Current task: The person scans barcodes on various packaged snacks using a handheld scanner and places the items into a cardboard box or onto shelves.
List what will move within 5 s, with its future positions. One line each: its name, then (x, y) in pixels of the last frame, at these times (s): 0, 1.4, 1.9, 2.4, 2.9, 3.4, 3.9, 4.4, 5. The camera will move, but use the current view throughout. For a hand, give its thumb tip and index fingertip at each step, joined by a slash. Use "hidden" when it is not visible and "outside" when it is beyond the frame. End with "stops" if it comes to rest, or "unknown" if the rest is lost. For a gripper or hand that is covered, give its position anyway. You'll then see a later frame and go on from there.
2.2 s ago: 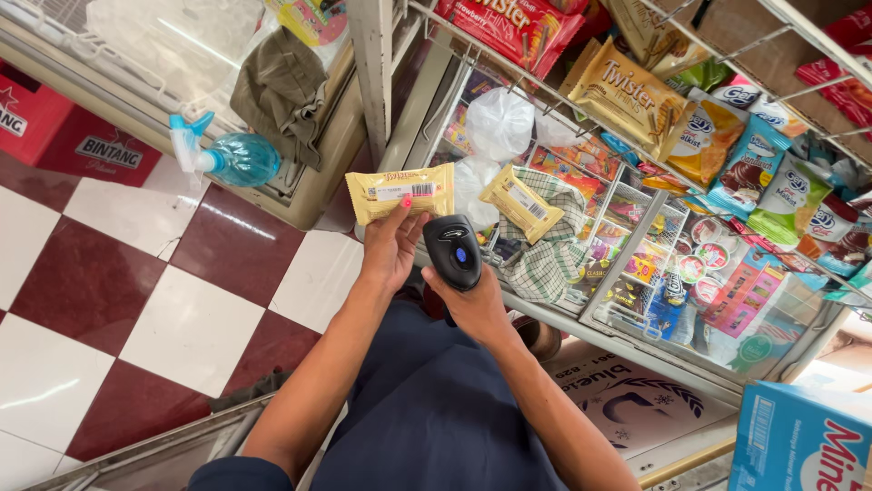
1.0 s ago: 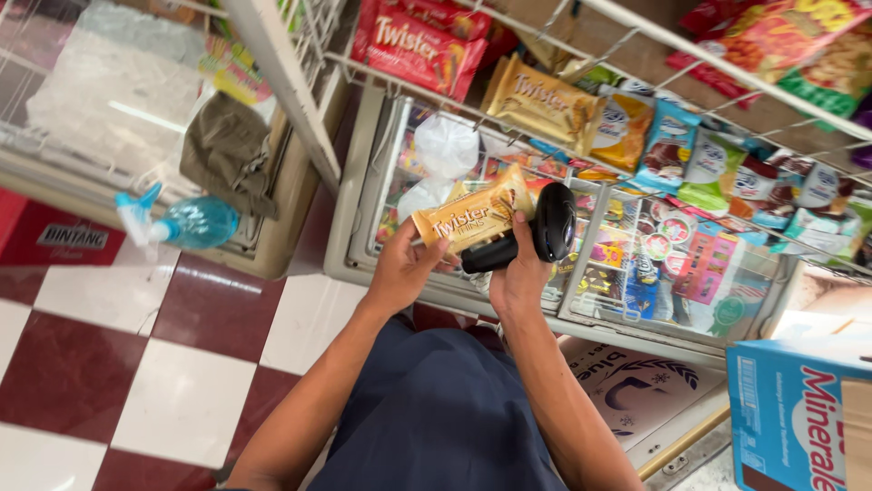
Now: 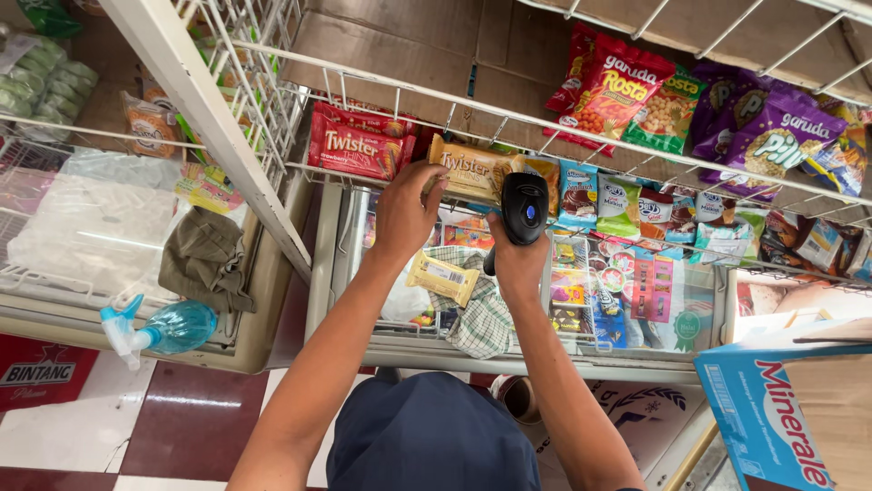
black handheld barcode scanner: (523, 209) (510, 272) (482, 299) (483, 301) (500, 307) (502, 329) (496, 331) (531, 299) (557, 283)
yellow Twister wafer pack: (443, 277) (443, 277) (442, 293) (429, 309) (438, 317) (445, 297) (445, 301) (486, 311) (476, 268)
left hand: (442, 181)/(442, 170) (433, 260)/(430, 245) (428, 298)/(414, 286) (408, 305)/(409, 301) (445, 318)/(441, 312) (452, 303)/(448, 296) (458, 308)/(451, 295) (466, 314)/(446, 287) (471, 292)/(443, 241)
right hand: (491, 217)/(499, 222) (484, 277)/(492, 279) (462, 304)/(464, 304) (459, 310)/(466, 300) (475, 318)/(481, 313) (486, 347)/(486, 345) (478, 350)/(477, 343) (498, 313)/(512, 291) (521, 284)/(537, 271)

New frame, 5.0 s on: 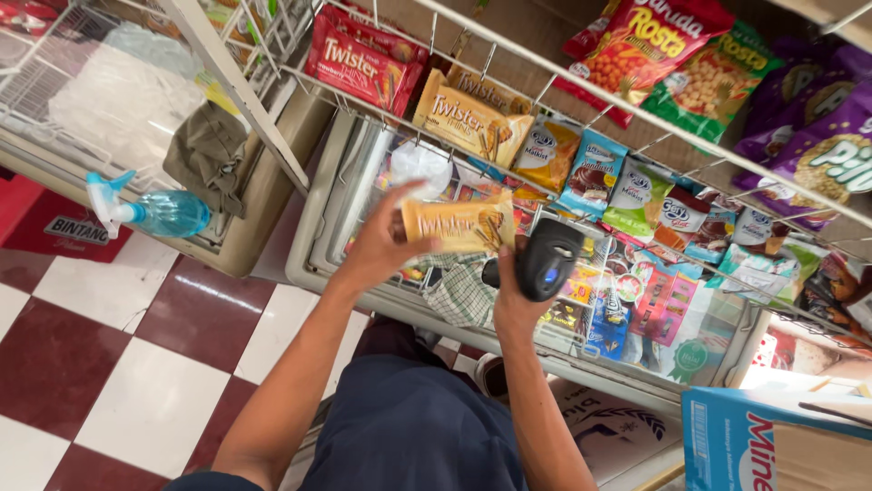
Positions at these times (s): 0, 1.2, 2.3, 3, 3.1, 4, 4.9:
black handheld barcode scanner: (545, 259) (495, 181) (698, 387) outside outside outside outside
yellow Twister wafer pack: (459, 224) (467, 118) hidden hidden hidden hidden hidden
left hand: (438, 244)/(422, 184) (436, 141)/(426, 112) (662, 330)/(692, 334) outside outside outside outside
right hand: (504, 251)/(526, 241) (467, 190)/(507, 156) (689, 384)/(733, 363) outside outside outside outside

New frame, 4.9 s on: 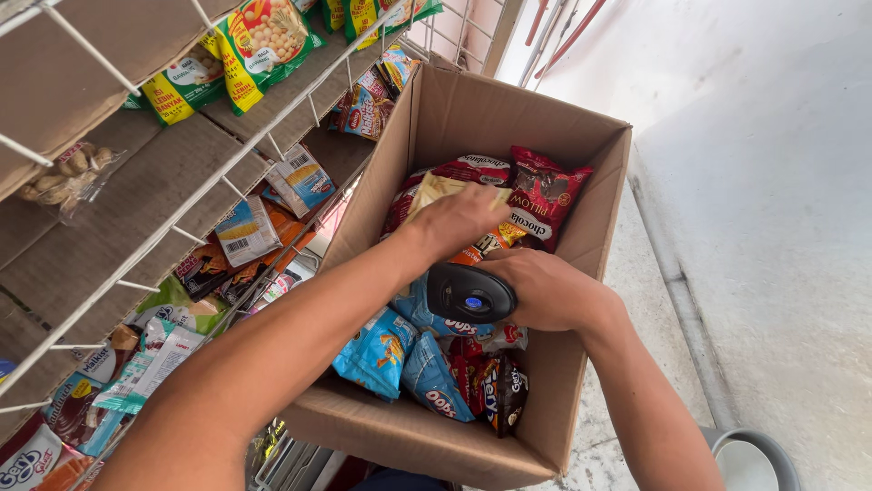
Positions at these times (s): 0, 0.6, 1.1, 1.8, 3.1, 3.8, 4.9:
black handheld barcode scanner: (470, 293) (470, 292) (471, 294) (472, 295) (481, 283) outside outside
yellow Twister wafer pack: (461, 196) (447, 190) (445, 177) (450, 174) (462, 193) outside outside
left hand: (484, 220)/(498, 212) (450, 213)/(472, 190) (446, 201)/(460, 177) (448, 201)/(454, 175) (447, 222)/(448, 186) outside outside
right hand: (494, 315)/(471, 282) (491, 315)/(469, 283) (488, 320)/(470, 284) (493, 318)/(473, 286) (493, 309)/(463, 267) outside outside

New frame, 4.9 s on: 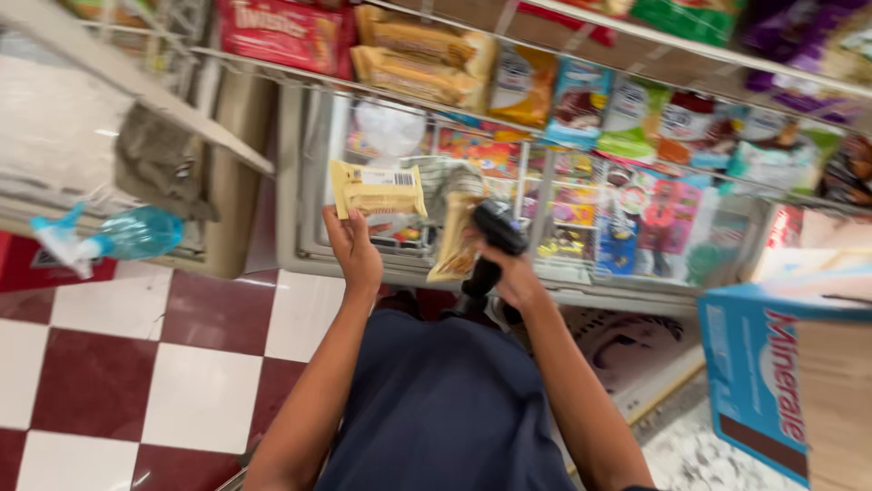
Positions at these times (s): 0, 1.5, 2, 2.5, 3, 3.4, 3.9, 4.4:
black handheld barcode scanner: (496, 235) (411, 247) (400, 251) (450, 195) (486, 189) (480, 176) (477, 139) (470, 129)
yellow Twister wafer pack: (377, 190) (357, 214) (350, 222) (411, 226) (405, 202) (402, 147) (427, 67) (429, 54)
yellow Twister wafer pack: (456, 235) (415, 203) stops
left hand: (351, 211)/(357, 209) (343, 228)/(347, 219) (342, 239)/(326, 229) (357, 242)/(357, 211) (364, 231)/(366, 192) (361, 149)/(315, 121) (379, 101)/(337, 37) (382, 89)/(348, 29)
right hand: (473, 250)/(468, 228) (391, 263)/(393, 264) (375, 269)/(375, 263) (406, 219)/(426, 199) (438, 201)/(463, 173) (435, 182)/(447, 180) (437, 150)/(450, 130) (438, 146)/(463, 126)

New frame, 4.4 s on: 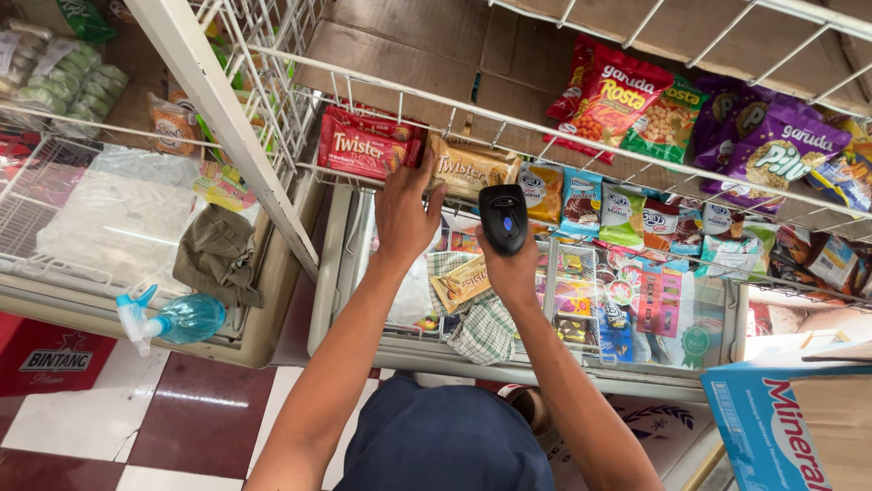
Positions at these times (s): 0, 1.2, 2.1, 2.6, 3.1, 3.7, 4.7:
black handheld barcode scanner: (503, 218) (527, 290) (463, 310) (459, 302) (466, 313) (465, 305) (504, 281)
yellow Twister wafer pack: (462, 282) (476, 273) (425, 289) (434, 288) (425, 277) (428, 303) (450, 312)
green and white checkered cloth: (478, 316) (478, 316) (465, 281) (445, 305) (442, 315) (449, 309) (476, 267)
left hand: (443, 188)/(429, 149) (466, 307)/(449, 266) (409, 302)/(420, 289) (427, 312)/(427, 299) (407, 293)/(407, 277) (427, 311)/(438, 314) (439, 329)/(437, 310)
right hand: (479, 230)/(497, 217) (504, 292)/(511, 284) (466, 328)/(478, 305) (444, 315)/(453, 296) (451, 332)/(460, 312) (452, 325)/(459, 295) (479, 291)/(486, 274)

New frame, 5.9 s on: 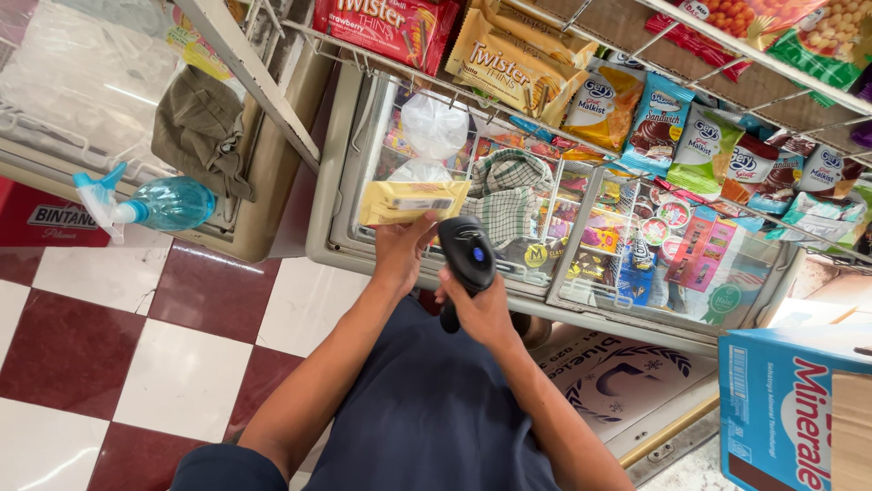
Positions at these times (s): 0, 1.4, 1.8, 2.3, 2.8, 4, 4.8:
black handheld barcode scanner: (465, 256) (559, 145) (555, 144) (572, 167) (710, 314) outside outside
yellow Twister wafer pack: (413, 202) (523, 70) (514, 84) (513, 70) hidden hidden hidden
light blue snack bag: hidden hidden hidden hidden hidden (850, 382) (866, 366)
left hand: (431, 216)/(423, 197) (485, 103)/(494, 78) (480, 102)/(482, 64) (487, 124)/(491, 112) (668, 276)/(676, 270) (824, 372)/outside outside
right hand: (440, 273)/(442, 273) (526, 155)/(561, 128) (524, 159)/(561, 130) (537, 171)/(575, 151) (693, 319)/(749, 298) outside outside

